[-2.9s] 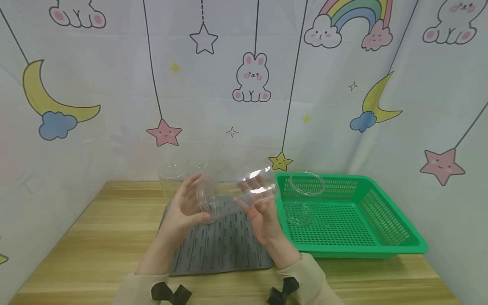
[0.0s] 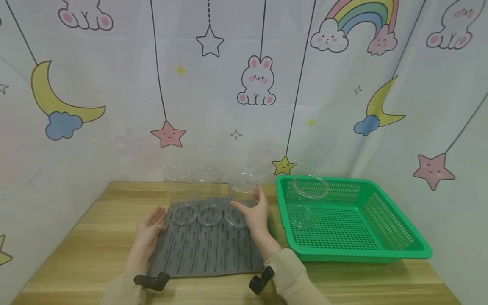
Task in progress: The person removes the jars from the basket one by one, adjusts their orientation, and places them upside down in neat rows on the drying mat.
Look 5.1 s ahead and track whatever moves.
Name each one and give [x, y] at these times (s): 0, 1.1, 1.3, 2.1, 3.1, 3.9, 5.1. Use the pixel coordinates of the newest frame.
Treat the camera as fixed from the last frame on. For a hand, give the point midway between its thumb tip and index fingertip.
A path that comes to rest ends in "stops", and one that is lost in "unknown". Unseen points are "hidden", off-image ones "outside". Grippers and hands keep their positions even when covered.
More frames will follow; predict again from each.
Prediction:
right hand: [242, 191] [246, 190] [245, 190] [245, 189] [252, 178] [312, 169] [311, 193]

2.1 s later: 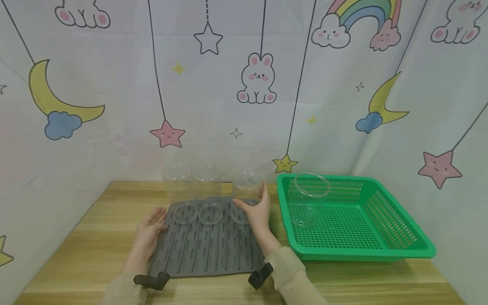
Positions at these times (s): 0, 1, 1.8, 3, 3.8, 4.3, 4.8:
clear plastic jar: [308, 201] [308, 201] [308, 201] [308, 201] [308, 201] [313, 197] [319, 186]
right hand: [246, 189] [253, 177] [313, 168] [313, 192] [306, 190] [311, 186] [317, 176]

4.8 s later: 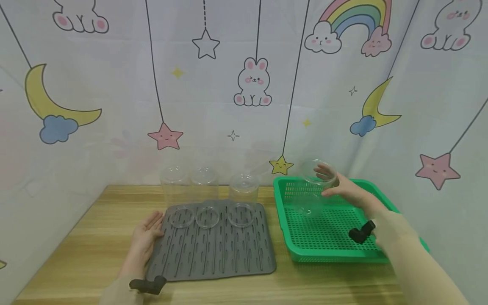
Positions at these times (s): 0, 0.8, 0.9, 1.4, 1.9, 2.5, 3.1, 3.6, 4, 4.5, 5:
clear plastic jar: [313, 187] [319, 169] [317, 169] [306, 167] [277, 173] [258, 202] [246, 212] [237, 209] [227, 197] [226, 191] [229, 197]
right hand: [312, 177] [319, 161] [317, 161] [302, 161] [272, 174] [239, 203] [227, 216] [228, 215] [255, 191] [253, 193] [249, 193]

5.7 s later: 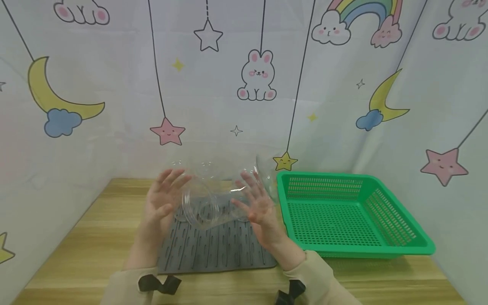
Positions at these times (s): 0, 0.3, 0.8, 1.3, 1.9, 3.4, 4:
clear plastic jar: [229, 197] [225, 198] [213, 206] [199, 211] [188, 223] [181, 226] [180, 227]
left hand: [172, 184] [151, 183] [154, 195] [154, 203] [158, 213] [162, 209] [161, 214]
right hand: [244, 188] [240, 188] [224, 192] [203, 201] [191, 213] [181, 215] [182, 215]

